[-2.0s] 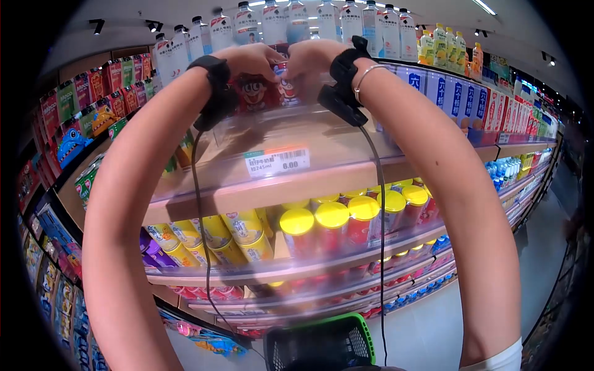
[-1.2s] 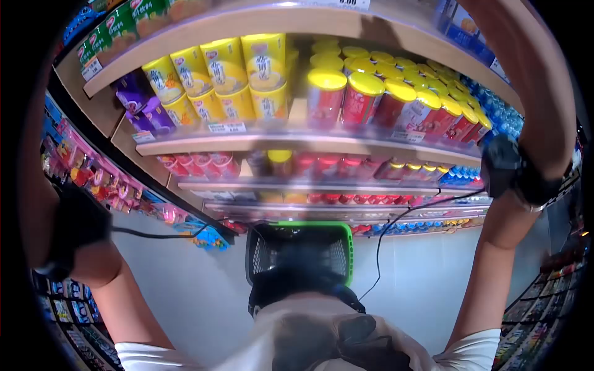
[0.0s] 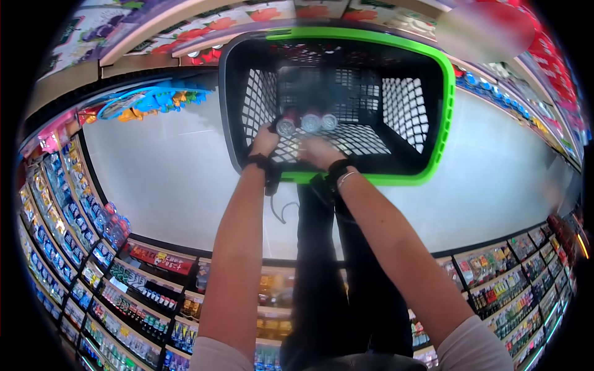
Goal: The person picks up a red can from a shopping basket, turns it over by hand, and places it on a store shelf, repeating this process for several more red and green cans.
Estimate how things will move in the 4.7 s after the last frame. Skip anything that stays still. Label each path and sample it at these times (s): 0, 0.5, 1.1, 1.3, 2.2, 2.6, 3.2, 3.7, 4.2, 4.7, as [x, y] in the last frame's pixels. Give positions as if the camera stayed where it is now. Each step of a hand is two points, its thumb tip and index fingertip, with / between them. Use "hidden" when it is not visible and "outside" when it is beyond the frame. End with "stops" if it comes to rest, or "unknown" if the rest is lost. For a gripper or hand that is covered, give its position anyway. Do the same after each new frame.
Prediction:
red milk can with cartoon face: hidden hidden [309, 205] [306, 235] hidden hidden hidden hidden hidden hidden
left hand: [275, 134]/[268, 123] [291, 123]/[283, 120] [250, 275]/[263, 243] unknown
right hand: [301, 153]/[300, 149] [295, 132]/[289, 130] [299, 277]/[281, 214] outside unknown

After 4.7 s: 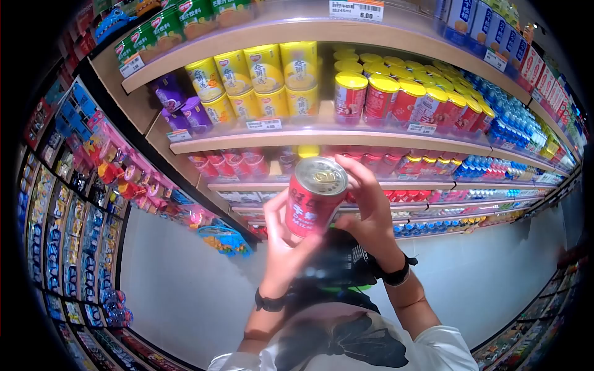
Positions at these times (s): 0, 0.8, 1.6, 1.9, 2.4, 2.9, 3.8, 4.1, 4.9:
red milk can with cartoon face: [314, 197] [357, 172] outside outside outside outside outside outside hidden
left hand: [321, 237]/[289, 188] [350, 204]/[336, 162] unknown
right hand: [326, 228]/[339, 160] [360, 194]/[389, 152] outside outside outside outside [381, 237]/[391, 229] [337, 259]/[337, 249] [319, 267]/[318, 268]

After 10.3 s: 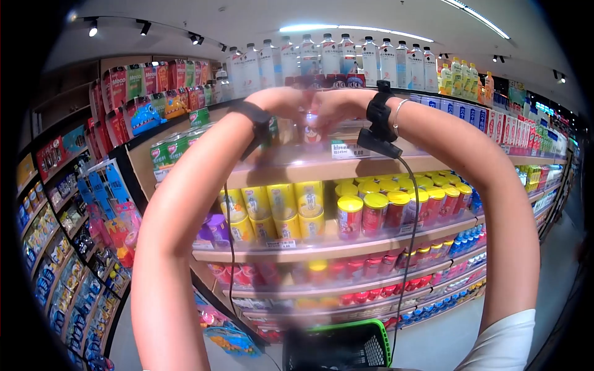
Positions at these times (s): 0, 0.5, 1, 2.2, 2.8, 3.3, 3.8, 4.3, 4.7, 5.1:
red milk can with white-hatted cartoon face: [312, 122] [303, 127] [304, 126] hidden hidden hidden hidden hidden hidden [299, 126]
red milk can with dark-haired cartoon face: hidden hidden hidden hidden hidden hidden [334, 370] [340, 364] [351, 341] [368, 308]
left hand: [308, 124]/[306, 113] [291, 127]/[294, 112] [297, 127]/[299, 111] unknown

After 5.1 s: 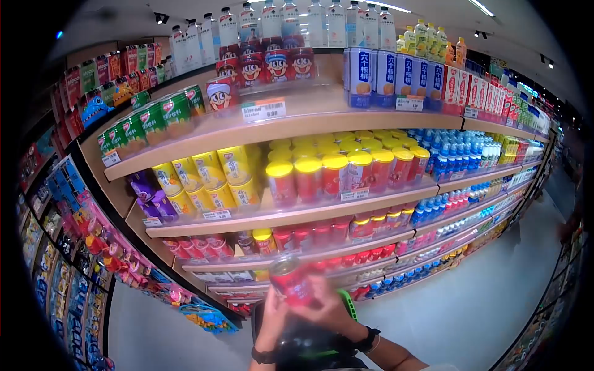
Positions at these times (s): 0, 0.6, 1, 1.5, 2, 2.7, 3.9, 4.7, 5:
red milk can with dark-haired cartoon face: [292, 283] [282, 261] [264, 249] [261, 255] [255, 253] [264, 257] [302, 311] [297, 310] [296, 305]
left hand: [286, 299]/[281, 276] [282, 287]/[260, 250] [280, 274]/[244, 249] [276, 279]/[239, 254] [240, 279]/[237, 247] [244, 289]/[249, 257] [266, 365]/[270, 363] outside/[274, 367] [270, 368]/[273, 363]
right hand: [293, 310]/[301, 277] [283, 273]/[286, 236] [262, 271]/[280, 217] [263, 272]/[274, 218] [264, 260]/[268, 213] [268, 268]/[277, 216] [299, 305]/[300, 299] [294, 304]/[296, 301] [294, 298]/[295, 296]

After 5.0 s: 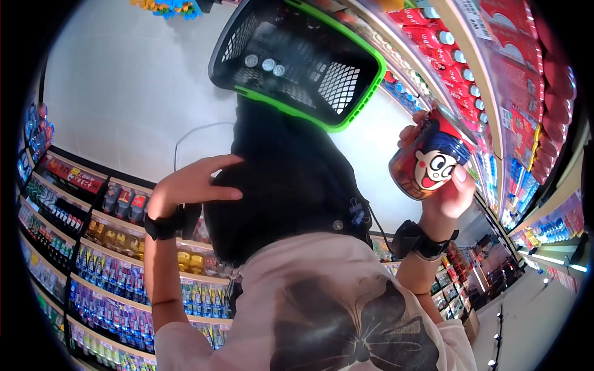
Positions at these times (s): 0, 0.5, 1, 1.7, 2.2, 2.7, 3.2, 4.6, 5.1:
red milk can with dark-haired cartoon face: [431, 157] hidden hidden [486, 182] hidden hidden hidden hidden hidden

